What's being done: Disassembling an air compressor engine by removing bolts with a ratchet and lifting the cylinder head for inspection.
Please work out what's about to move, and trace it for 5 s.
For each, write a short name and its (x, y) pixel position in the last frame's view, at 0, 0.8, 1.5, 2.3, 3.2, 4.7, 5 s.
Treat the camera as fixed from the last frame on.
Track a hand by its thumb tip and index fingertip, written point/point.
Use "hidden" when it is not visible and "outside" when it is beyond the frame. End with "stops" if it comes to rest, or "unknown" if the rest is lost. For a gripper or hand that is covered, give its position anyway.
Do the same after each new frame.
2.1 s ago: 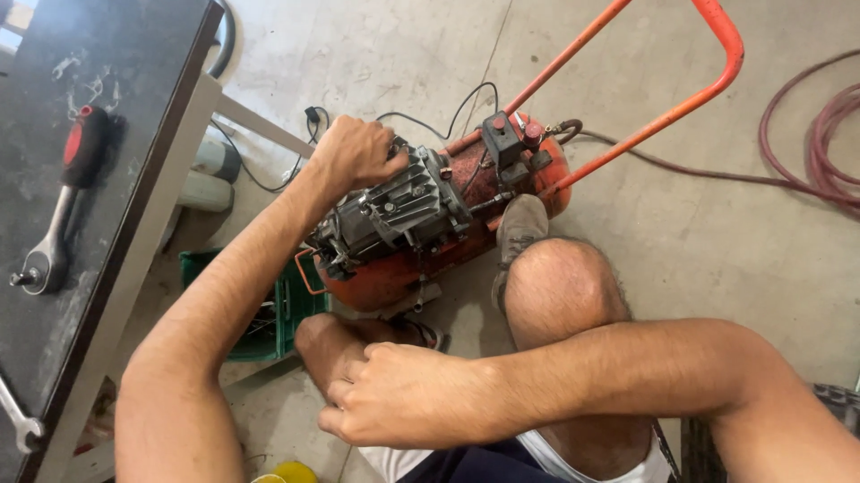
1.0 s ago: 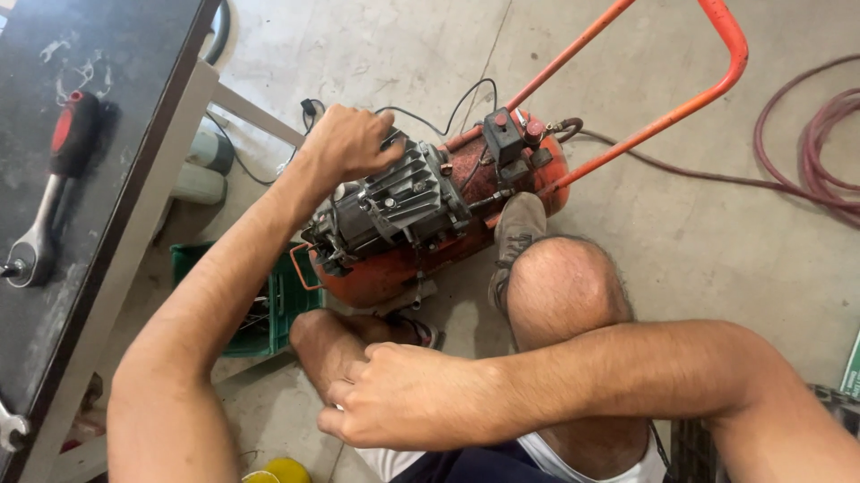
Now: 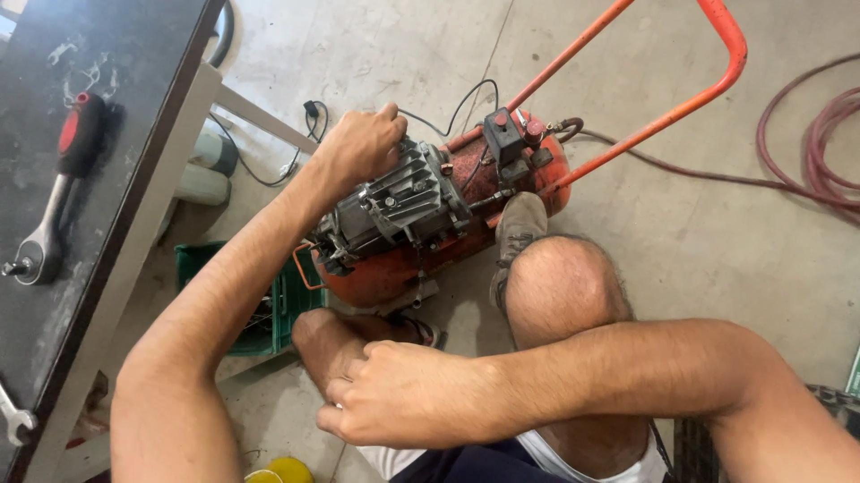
left hand: (391, 139)/(386, 132) (387, 131)/(386, 124) (363, 161)/(360, 149) (357, 164)/(352, 156) (366, 156)/(345, 162) (367, 163)/(355, 152) (356, 152)/(351, 156)
right hand: (358, 415)/(353, 410) (359, 421)/(352, 414) (352, 402)/(357, 388) stops

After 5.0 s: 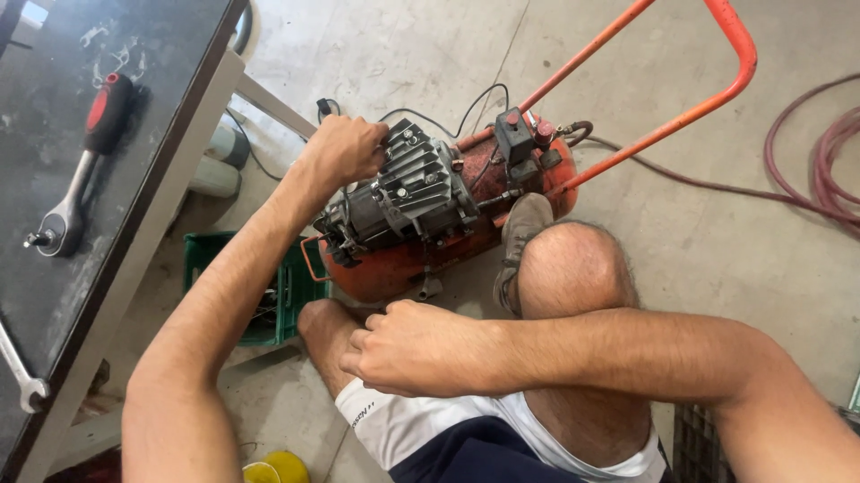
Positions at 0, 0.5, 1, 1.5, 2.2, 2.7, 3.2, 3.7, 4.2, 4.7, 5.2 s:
left hand: (373, 144)/(369, 148) (383, 151)/(368, 147) (391, 155)/(382, 141) (392, 158)/(385, 142) (393, 151)/(377, 150) (401, 206)/(399, 190) (407, 195)/(388, 184) stops
right hand: (366, 379)/(373, 361) (368, 377)/(372, 361) (383, 385)/(377, 365) stops

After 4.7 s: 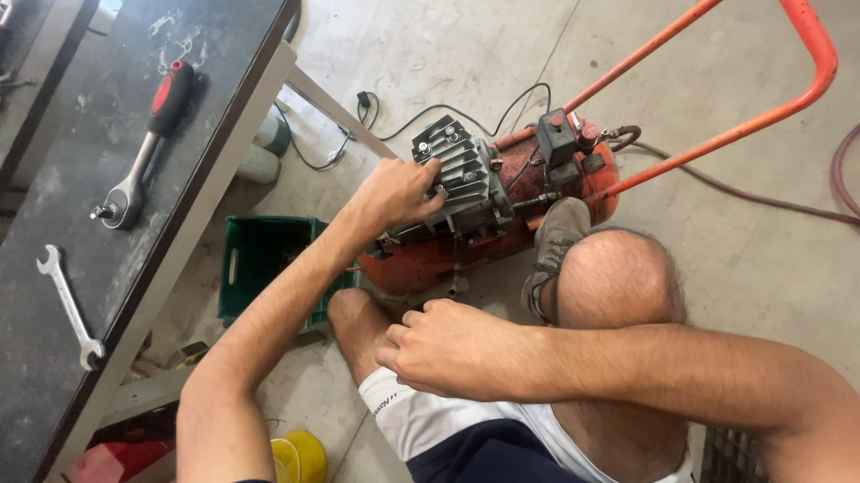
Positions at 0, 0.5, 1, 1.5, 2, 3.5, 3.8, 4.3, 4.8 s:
left hand: (438, 191)/(422, 178) (437, 192)/(422, 177) (436, 190)/(419, 180) (441, 184)/(417, 183) (440, 186)/(416, 182) (458, 177)/(443, 172) (455, 176)/(451, 169) (461, 179)/(444, 174) (466, 178)/(453, 167)

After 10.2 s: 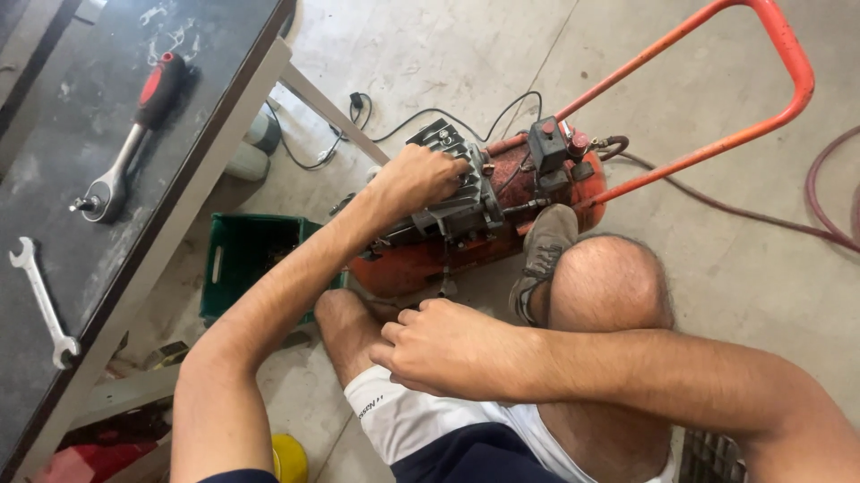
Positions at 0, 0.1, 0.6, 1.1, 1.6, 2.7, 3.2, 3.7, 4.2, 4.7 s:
left hand: (450, 176)/(447, 173) (446, 178)/(447, 170) (457, 178)/(437, 170) (444, 170)/(451, 164) (471, 170)/(516, 138) (469, 168)/(457, 172) (489, 165)/(522, 135) (478, 156)/(516, 126) (481, 167)/(512, 127) (471, 181)/(449, 134)
right hand: (396, 376)/(396, 353) (396, 376)/(395, 356) (397, 375)/(395, 356) (397, 374)/(396, 352) (418, 383)/(407, 360) (412, 382)/(402, 358) (419, 388)/(397, 360) (416, 388)/(395, 360) (415, 383)/(394, 356) (402, 382)/(398, 360)

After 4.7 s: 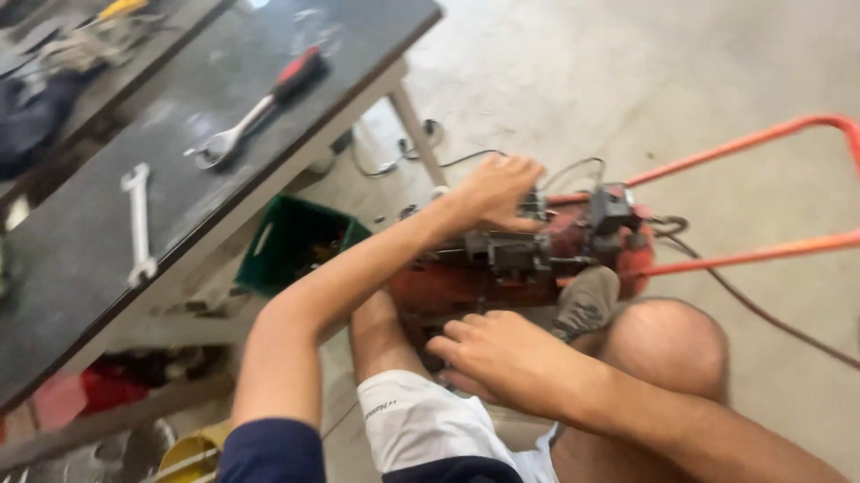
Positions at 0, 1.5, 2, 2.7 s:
finned metal cylinder head: (513, 208) (513, 208) (534, 184) (509, 183)
left hand: (540, 222)/(533, 176) (459, 218)/(454, 197) (455, 301)/(449, 282) (458, 304)/(457, 289)
right hand: (447, 375)/(449, 354) (491, 302)/(486, 262) (540, 230)/(514, 136) (514, 228)/(501, 138)

